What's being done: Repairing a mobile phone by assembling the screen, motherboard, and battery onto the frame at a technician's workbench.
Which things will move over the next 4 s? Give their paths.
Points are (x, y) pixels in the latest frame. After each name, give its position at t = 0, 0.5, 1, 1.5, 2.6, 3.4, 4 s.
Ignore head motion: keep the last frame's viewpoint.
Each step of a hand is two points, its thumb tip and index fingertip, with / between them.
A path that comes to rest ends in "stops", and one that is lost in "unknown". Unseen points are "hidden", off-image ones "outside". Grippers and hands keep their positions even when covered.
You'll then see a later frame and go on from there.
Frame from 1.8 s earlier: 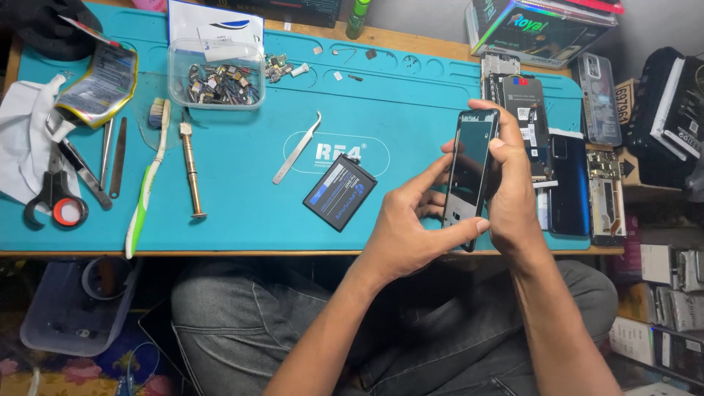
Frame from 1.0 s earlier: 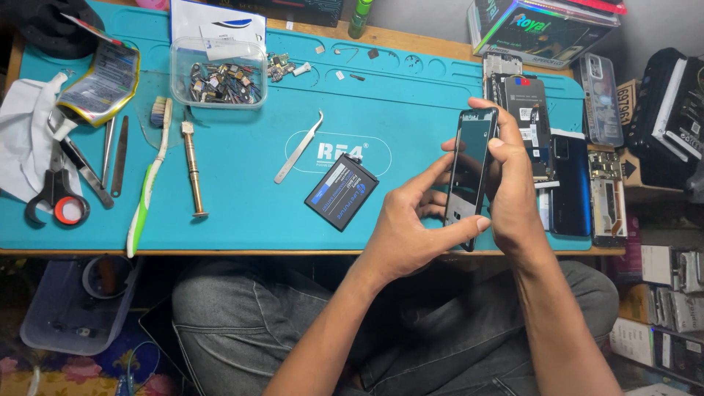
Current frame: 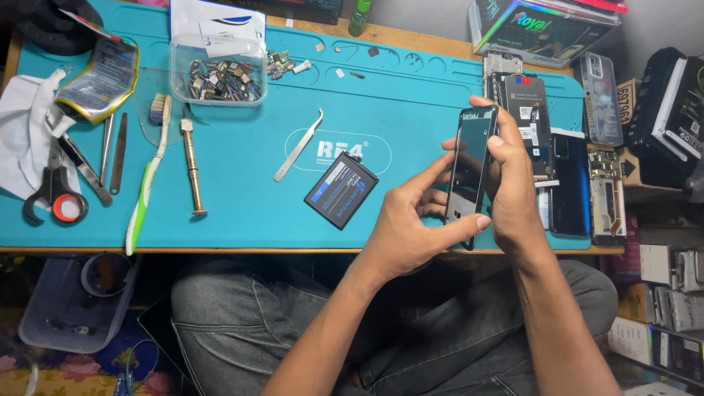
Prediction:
opened phone frame with motherboard: (470, 176) (470, 176) (467, 174) (468, 174) (500, 181) stops
left hand: (483, 221)/(462, 149) (483, 224)/(463, 148) (482, 219)/(463, 148) (482, 220)/(464, 149) (462, 200)/(435, 142) (453, 191)/(446, 154) (447, 186)/(447, 155)
right hand: (495, 142)/(471, 101) (495, 142)/(469, 105) (485, 149)/(472, 97) (487, 148)/(472, 97) (541, 133)/(484, 100) (543, 136)/(485, 101) (535, 139)/(474, 107)

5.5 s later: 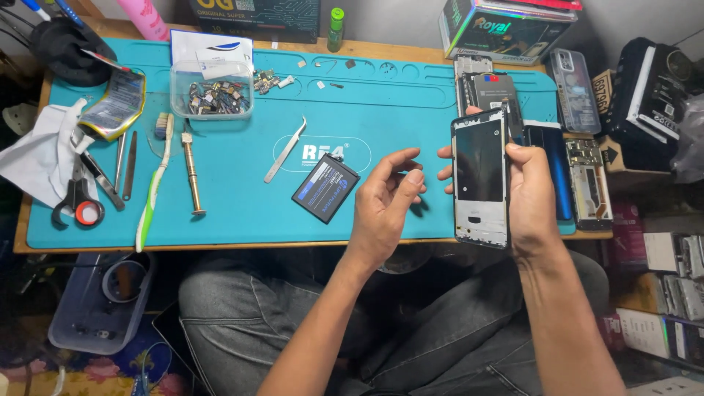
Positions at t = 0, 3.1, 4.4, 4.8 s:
opened phone frame with motherboard: (481, 178) (486, 179) (414, 230) (416, 230)
left hand: (416, 174)/(420, 153) (536, 311)/(538, 307) (382, 235)/(398, 216) (398, 205)/(399, 188)
right hand: (511, 147)/(463, 119) (555, 122)/(480, 105) (452, 206)/(444, 161) (449, 203)/(436, 159)

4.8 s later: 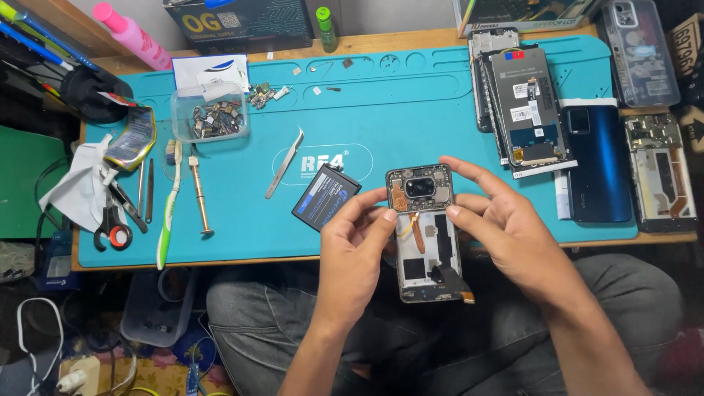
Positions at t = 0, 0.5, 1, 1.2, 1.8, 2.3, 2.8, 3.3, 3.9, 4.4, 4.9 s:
opened phone frame with motherboard: (425, 233) (425, 201) (415, 198) (432, 170) stops
black phone battery with blue label: (324, 197) (324, 197) (324, 197) (324, 197) (328, 200) (299, 185) stops
grey phone screen panel with stickers: (526, 107) (526, 107) (526, 107) (526, 107) (526, 107) (526, 107) (526, 107) (524, 93) (557, 88) (588, 115) (477, 207)
left hand: (391, 211)/(395, 192) (416, 200)/(372, 155) (389, 203)/(376, 160) (381, 208)/(360, 175) (333, 220)/(305, 190) (313, 202)/(289, 185) (358, 197)/(349, 186) (356, 197)/(352, 192) (357, 199)/(354, 194) (357, 202)/(357, 199) (466, 236)/(490, 213)
right hand: (448, 208)/(436, 156) (403, 262)/(468, 155) (394, 249)/(460, 164) (404, 227)/(474, 151) (401, 219)/(463, 149) (397, 218)/(473, 151) (533, 141)/(603, 83) (494, 125)/(566, 54) (525, 123)/(595, 49) (560, 153)/(633, 73) (473, 268)/(512, 149)

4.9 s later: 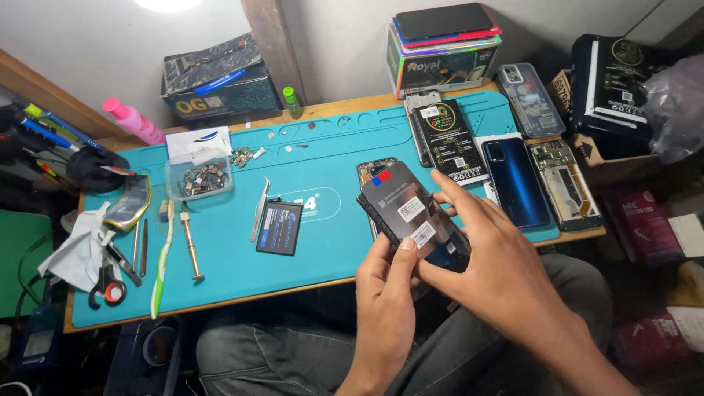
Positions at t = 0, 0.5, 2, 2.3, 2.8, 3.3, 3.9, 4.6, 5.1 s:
opened phone frame with motherboard: (370, 176) (370, 176) (370, 176) (383, 205) (386, 166) (375, 160) stops
grey phone screen panel with stickers: (415, 217) (398, 228) (441, 141) stops
black padded pouch with gold logo: (380, 220) (368, 253) (286, 258) (283, 272) (275, 279) (297, 251) (384, 231) (409, 239) (425, 234)
left hand: (409, 239)/(426, 220) (389, 253)/(391, 242) (277, 258)/(269, 292) (276, 271)/(270, 304) (264, 281)/(267, 265) (291, 259)/(300, 250) (342, 252)/(353, 230) (340, 235)/(351, 241) (318, 229)/(320, 233)
right hand: (421, 266)/(433, 171) (390, 280)/(397, 211) (392, 156)/(421, 143) (361, 213)/(408, 150) (365, 176)/(412, 118) (355, 162)/(388, 114) (372, 269)/(372, 201) (402, 275)/(394, 213) (417, 271)/(409, 207)

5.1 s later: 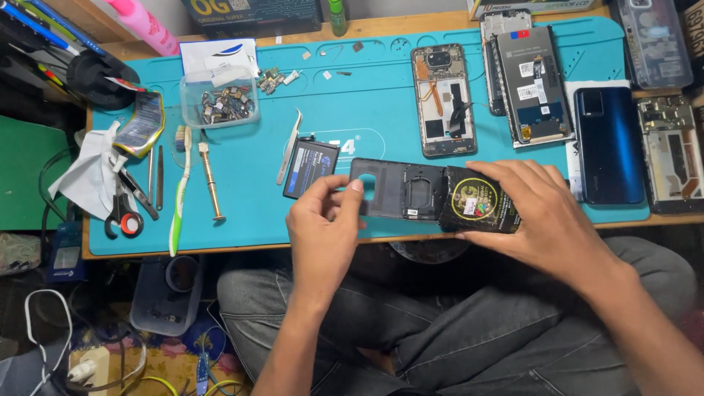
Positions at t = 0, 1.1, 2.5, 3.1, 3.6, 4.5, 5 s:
black padded pouch with gold logo: (484, 201) (490, 203) (573, 204) (497, 190) (394, 182) (461, 164) (538, 185)
dark grey phone back housing with camera cutout: (398, 190) (410, 195) (396, 190) (380, 219) stops
left hand: (357, 182)/(358, 186) (397, 230)/(400, 159) (382, 230)/(377, 162) (392, 177)/(393, 146) (354, 162)/(389, 136) (348, 158)/(396, 141) (422, 173)/(444, 151)
right hand: (465, 242)/(470, 166) (471, 242)/(474, 167) (519, 254)/(582, 183) (473, 233)/(487, 155) (410, 209)/(406, 156) (444, 215)/(443, 126) (497, 224)/(532, 142)

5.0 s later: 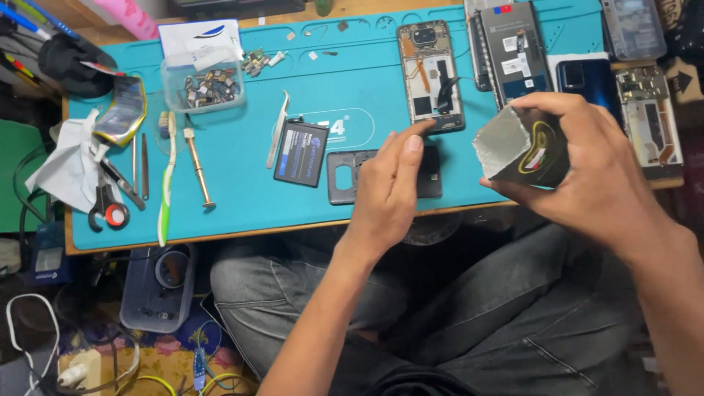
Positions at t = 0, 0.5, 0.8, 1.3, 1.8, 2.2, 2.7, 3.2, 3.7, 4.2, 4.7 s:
black padded pouch with gold logo: (526, 148) (551, 152) (502, 157) (452, 89) (439, 110) (456, 111) (454, 83) (394, 85) (399, 71) (466, 121) (471, 158)
left hand: (412, 140)/(433, 121) (423, 144)/(446, 121) (454, 149)/(465, 134) (340, 123)/(371, 107) (355, 132)/(372, 126) (379, 130)/(403, 129) (354, 137)/(380, 128) (361, 160)/(266, 39) (387, 124)/outside (393, 150)/(384, 125) (415, 151)/(406, 127)
right hand: (488, 191)/(519, 107) (496, 198)/(551, 125) (477, 191)/(486, 108) (400, 129)/(399, 133) unknown

